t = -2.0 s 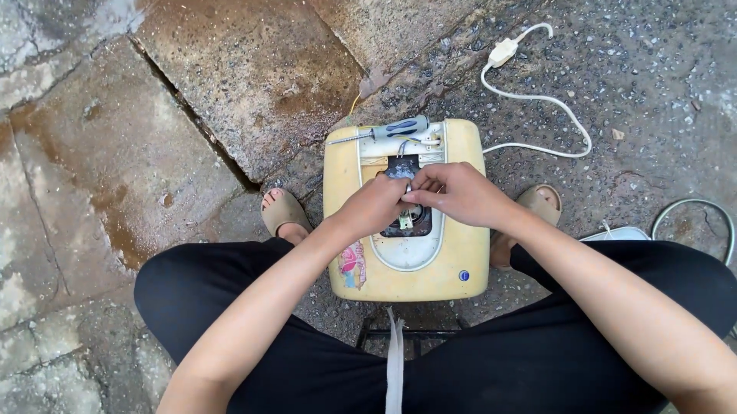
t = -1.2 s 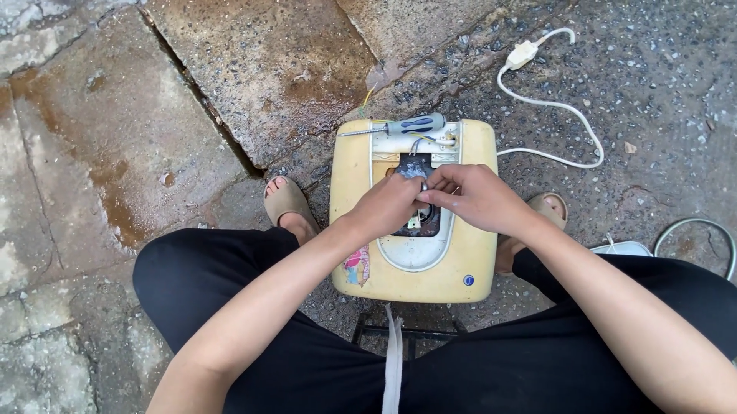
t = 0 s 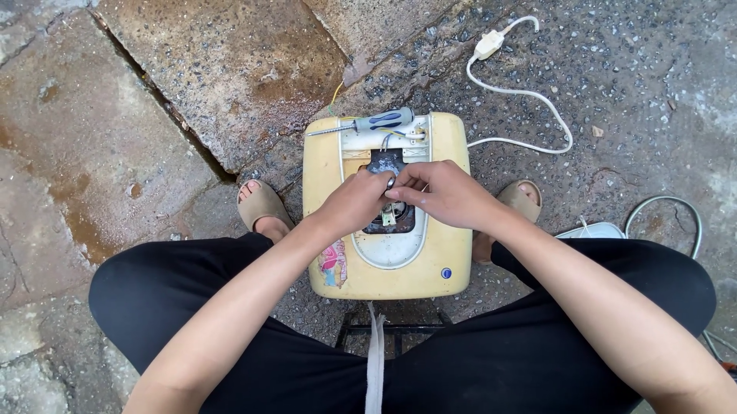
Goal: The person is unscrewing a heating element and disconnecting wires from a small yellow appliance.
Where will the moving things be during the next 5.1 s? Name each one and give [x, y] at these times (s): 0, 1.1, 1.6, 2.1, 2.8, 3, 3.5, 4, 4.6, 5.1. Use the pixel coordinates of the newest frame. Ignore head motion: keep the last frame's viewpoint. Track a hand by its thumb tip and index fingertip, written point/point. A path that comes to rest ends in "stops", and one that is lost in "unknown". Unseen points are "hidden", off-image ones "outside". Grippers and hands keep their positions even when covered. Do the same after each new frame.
left hand: [389, 194]/[386, 192] [388, 198]/[392, 183] [392, 200]/[394, 183] [394, 207]/[393, 187] [393, 195]/[392, 184] [387, 196]/[388, 187] [391, 194]/[389, 180] [395, 199]/[395, 179] stops
right hand: [394, 191]/[393, 192] [398, 186]/[393, 180] [401, 185]/[397, 182] [462, 120]/[455, 126] [407, 176]/[404, 175] [402, 181]/[400, 181] [396, 189]/[392, 188] [407, 171]/[402, 174] [404, 187]/[400, 179] [397, 190]/[391, 177]

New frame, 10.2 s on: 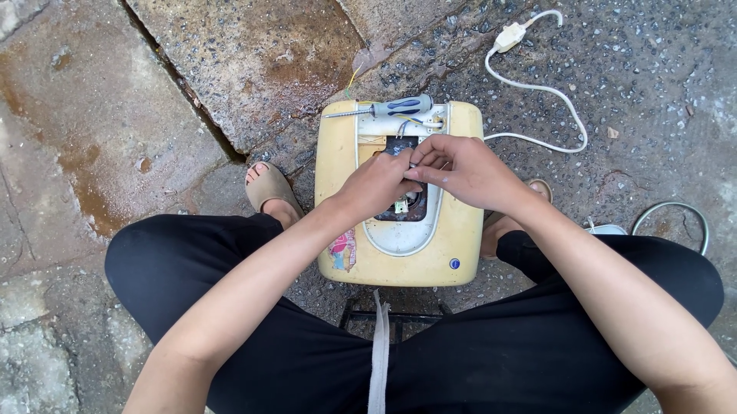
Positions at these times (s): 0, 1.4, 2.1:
metal tubular socket wrench: [410, 167] [361, 131] [343, 134]
heating element with pale metal bracket: [401, 205] [401, 205] [388, 189]
left hand: [414, 188]/[411, 166] [386, 139]/[369, 134] [368, 140]/[352, 139]
right hand: [412, 173]/[410, 163] [454, 157]/[449, 157] [399, 206]/[407, 187]

